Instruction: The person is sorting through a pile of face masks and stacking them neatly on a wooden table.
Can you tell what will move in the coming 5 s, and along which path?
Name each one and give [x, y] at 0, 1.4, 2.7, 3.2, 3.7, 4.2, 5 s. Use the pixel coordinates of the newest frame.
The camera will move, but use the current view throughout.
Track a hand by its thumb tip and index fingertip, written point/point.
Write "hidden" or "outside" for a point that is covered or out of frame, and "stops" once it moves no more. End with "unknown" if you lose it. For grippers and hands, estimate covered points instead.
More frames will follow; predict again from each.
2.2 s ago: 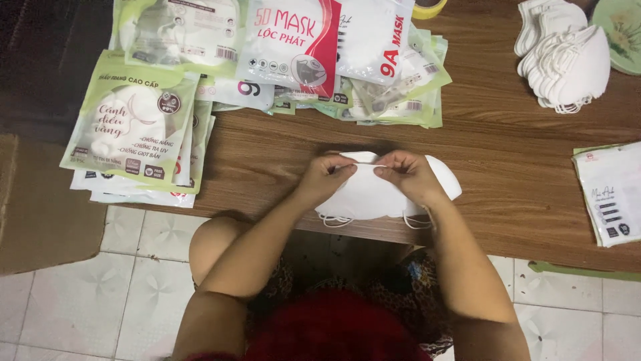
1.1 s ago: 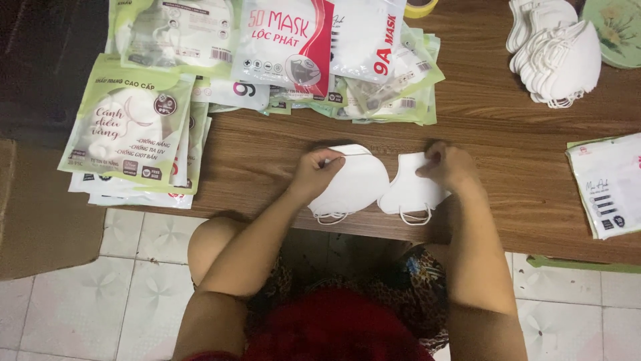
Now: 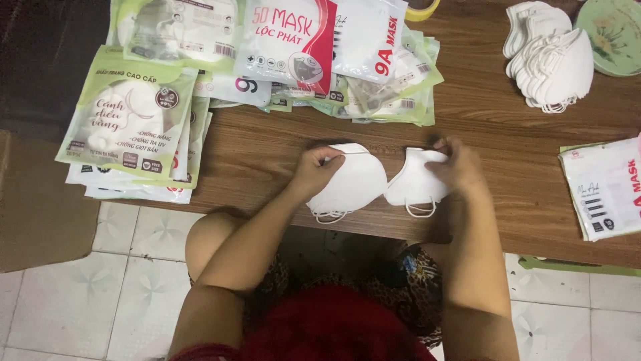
stack of white masks: [349, 182] [338, 185] [348, 180] [339, 182] [349, 186] [317, 136] [332, 167]
small pile of white masks: hidden hidden hidden hidden hidden [267, 192] [346, 183]
white folded mask: [417, 180] [361, 190] hidden hidden hidden hidden hidden
white folded mask: hidden [427, 159] [426, 167] [369, 192] [359, 187] hidden hidden
left hand: [342, 157]/[344, 153] [344, 158]/[347, 156] [336, 153]/[338, 153] [343, 155]/[347, 154] [349, 167]/[351, 162] [279, 118]/[280, 109] [321, 144]/[323, 137]
right hand: [429, 166]/[437, 151] [373, 170]/[373, 170] [435, 160]/[448, 144] [374, 175]/[378, 171] [362, 173]/[367, 169] [326, 184]/[327, 174] [413, 158]/[427, 149]

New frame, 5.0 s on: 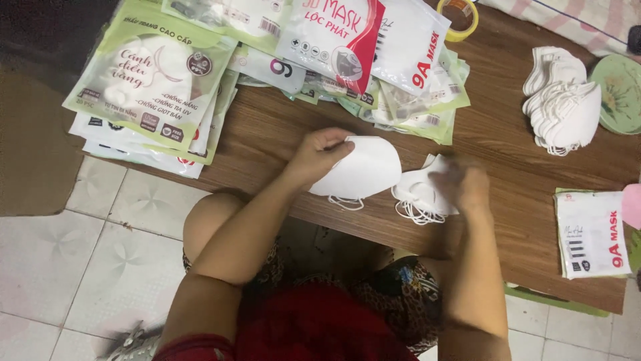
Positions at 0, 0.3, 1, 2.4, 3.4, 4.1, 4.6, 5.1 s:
stack of white masks: [359, 168] [360, 173] [364, 176] [366, 179] [361, 185] [366, 191] [366, 185] [364, 181]
small pile of white masks: [423, 193] [482, 179] stops
white folded mask: hidden [432, 185] [382, 208] hidden hidden hidden hidden hidden
white folded mask: hidden hidden [451, 178] [427, 185] [383, 199] [373, 191] hidden hidden
white folded mask: hidden hidden hidden hidden [453, 180] [453, 180] [429, 186] [434, 214]
left hand: [353, 143]/[355, 137] [356, 149]/[360, 143] [367, 163]/[372, 157] [366, 162]/[373, 157] [370, 171]/[376, 164] [372, 175]/[378, 168] [369, 166]/[375, 159] [364, 161]/[368, 155]
right hand: [429, 172]/[443, 166] [434, 174]/[455, 158] [396, 191]/[398, 183] [437, 176]/[454, 163] [388, 185]/[392, 179] [388, 181]/[391, 174] [439, 177]/[452, 164] [430, 202]/[432, 197]

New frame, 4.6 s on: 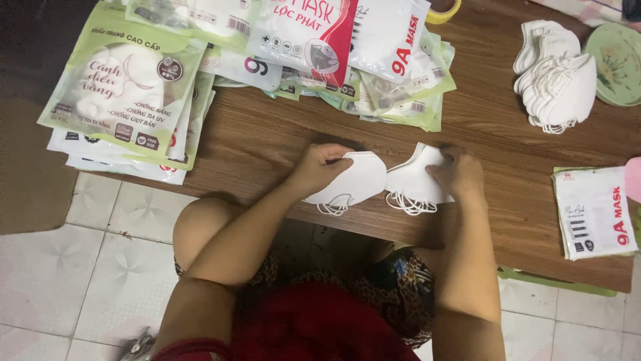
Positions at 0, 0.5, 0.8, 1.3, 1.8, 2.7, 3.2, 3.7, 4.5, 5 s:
white folded mask: [419, 176] [420, 206] [364, 196] [356, 194] hidden hidden hidden hidden hidden hidden
white folded mask: hidden [431, 168] [431, 168] [431, 168] [417, 176] [431, 201] [363, 189] hidden hidden hidden
white folded mask: hidden hidden hidden hidden hidden [430, 171] [430, 171] [430, 171] [432, 178] [395, 203]
right hand: [429, 167]/[442, 152] [417, 194]/[420, 188] [373, 181]/[375, 178] [362, 180]/[365, 175] [426, 164]/[438, 148] [439, 188]/[442, 179] [371, 173]/[374, 167] [395, 163]/[399, 155] [441, 169]/[447, 160] [388, 180]/[392, 176]

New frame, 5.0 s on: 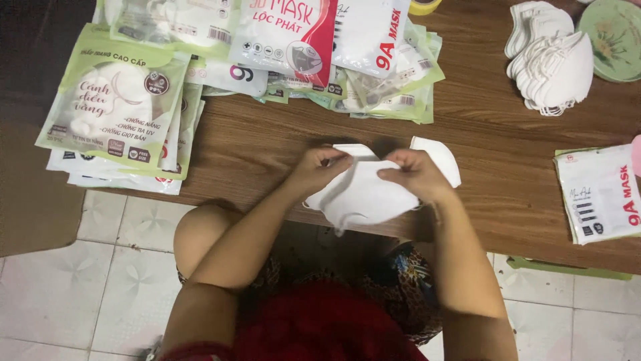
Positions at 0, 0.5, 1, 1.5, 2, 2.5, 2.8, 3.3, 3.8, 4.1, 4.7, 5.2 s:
stack of white masks: [339, 176] [347, 182] [350, 180] [350, 180] [348, 179] [355, 186] [354, 183] [354, 178] [352, 176] [353, 177] [352, 185] [355, 181]
white folded mask: [437, 160] [437, 160] [439, 171] [511, 175] [426, 186] [417, 188] hidden hidden hidden hidden hidden hidden
white folded mask: hidden hidden hidden hidden [478, 170] [478, 170] [478, 170] [449, 175] [469, 165] [475, 207] [409, 192] hidden
white folded mask: hidden hidden hidden hidden hidden hidden hidden hidden hidden [484, 159] [484, 159] [440, 171]
left hand: [351, 164]/[354, 160] [345, 163]/[348, 159] [346, 159]/[347, 156] [342, 155]/[341, 154] [347, 158]/[347, 158] [349, 163]/[349, 159] [345, 159]/[345, 156] [344, 153]/[346, 149] [339, 148]/[344, 148] [342, 148]/[348, 149] [347, 157]/[353, 159] [345, 155]/[346, 152]
right hand: [379, 175]/[382, 171] [404, 155]/[408, 142] [440, 161]/[446, 148] [455, 157]/[454, 153] [383, 167]/[385, 165] [374, 169]/[374, 168] [410, 156]/[414, 148] [435, 159]/[442, 150] [466, 146]/[470, 137] [432, 169]/[433, 161] [376, 166]/[377, 166] [434, 160]/[448, 143]

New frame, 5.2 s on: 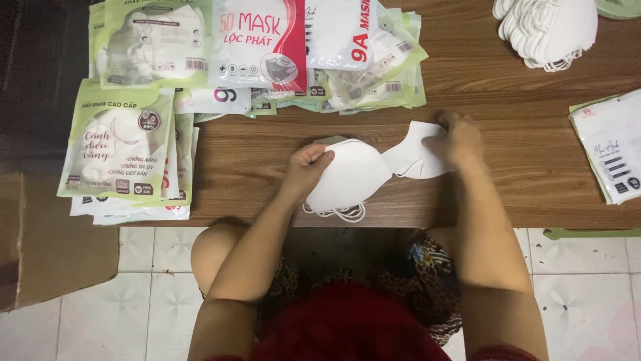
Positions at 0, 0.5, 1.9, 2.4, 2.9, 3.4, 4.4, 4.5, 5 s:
stack of white masks: [349, 176] [346, 175] [350, 184] [332, 209] [355, 182] [351, 142] [352, 152] stops
large pile of white masks: [546, 28] [546, 28] [546, 28] [524, 59] [494, 99] [450, 114] [427, 107] stops
white folded mask: [419, 152] [423, 138] hidden hidden hidden hidden hidden hidden hidden
white folded mask: hidden hidden hidden hidden hidden [461, 134] [461, 134] [460, 134] [446, 131]
left hand: [333, 153]/[335, 149] [327, 151]/[331, 147] [332, 165]/[333, 158] [317, 192]/[318, 185] [341, 164]/[343, 159] [334, 119]/[337, 115] [342, 130]/[345, 125] [340, 130]/[345, 126] [334, 132]/[338, 127]
right hand: [429, 141]/[441, 121] [434, 132]/[445, 124] [472, 93]/[489, 86] [482, 84]/[540, 47] [475, 132]/[490, 101] [460, 121]/[491, 76] [464, 126]/[494, 97] [468, 125]/[494, 97] [466, 105]/[474, 95]

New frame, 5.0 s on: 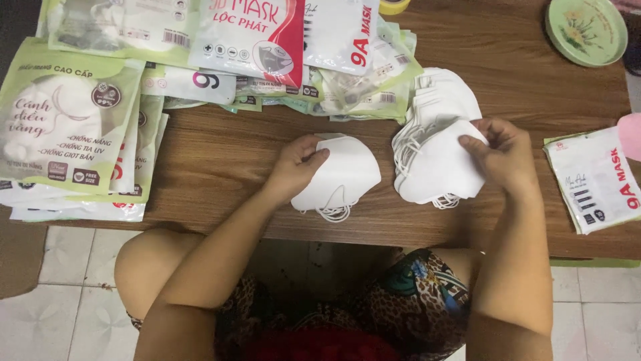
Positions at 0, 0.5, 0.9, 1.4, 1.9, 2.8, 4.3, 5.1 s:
stack of white masks: [339, 173] [329, 157] [290, 123] [288, 124] [277, 122] [316, 168] [319, 170] [317, 189]
white folded mask: [443, 162] [440, 157] [425, 165] [417, 152] [339, 178] hidden hidden hidden
small pile of white masks: hidden hidden [327, 173] [327, 173] [327, 173] [382, 170] [382, 164] [382, 164]
white folded mask: hidden hidden hidden hidden hidden [391, 169] [397, 180] [336, 196]
left hand: [326, 152]/[330, 146] [305, 135]/[309, 132] [253, 104]/[253, 105] [252, 105]/[253, 108] [240, 101]/[245, 98] [303, 144]/[305, 140] [310, 150]/[314, 145] [330, 170]/[335, 164]
right hand: [462, 138]/[470, 130] [477, 135]/[482, 123] [456, 148]/[451, 137] [450, 146]/[446, 136] [358, 162]/[371, 150] [390, 171]/[398, 137] [396, 172]/[403, 159] [346, 182]/[347, 171]

